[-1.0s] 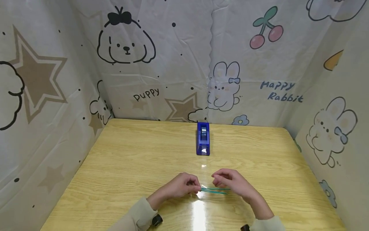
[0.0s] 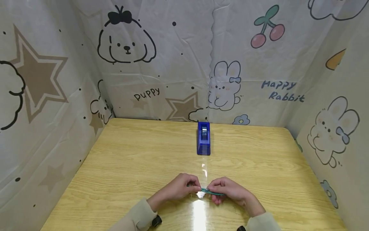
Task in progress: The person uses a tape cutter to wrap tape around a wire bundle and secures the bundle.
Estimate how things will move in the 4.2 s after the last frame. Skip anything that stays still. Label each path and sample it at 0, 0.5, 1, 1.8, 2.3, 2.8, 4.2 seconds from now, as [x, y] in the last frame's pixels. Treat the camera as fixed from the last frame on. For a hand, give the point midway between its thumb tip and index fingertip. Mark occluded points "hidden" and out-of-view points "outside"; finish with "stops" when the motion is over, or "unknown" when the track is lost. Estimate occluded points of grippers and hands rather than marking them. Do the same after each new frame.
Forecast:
right hand: [208, 189] [207, 188] [207, 188] [207, 188] [207, 188] [208, 187] [214, 185]

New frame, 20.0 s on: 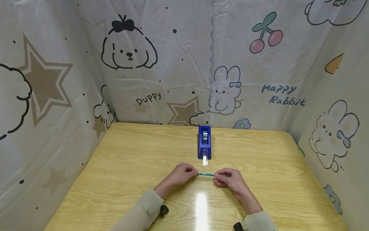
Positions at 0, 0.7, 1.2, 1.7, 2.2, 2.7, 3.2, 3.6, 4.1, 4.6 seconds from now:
left hand: [197, 173] [197, 171] [197, 170] [198, 171] [198, 170] [198, 168] [198, 168] [198, 167] stops

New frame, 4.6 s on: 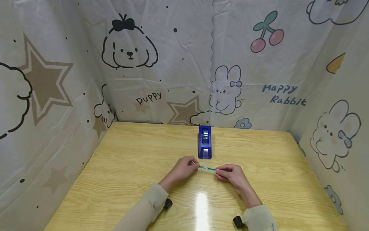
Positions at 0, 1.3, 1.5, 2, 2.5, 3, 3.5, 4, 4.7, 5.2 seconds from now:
right hand: [215, 168] [215, 165] [215, 165] [215, 164] [217, 161] stops

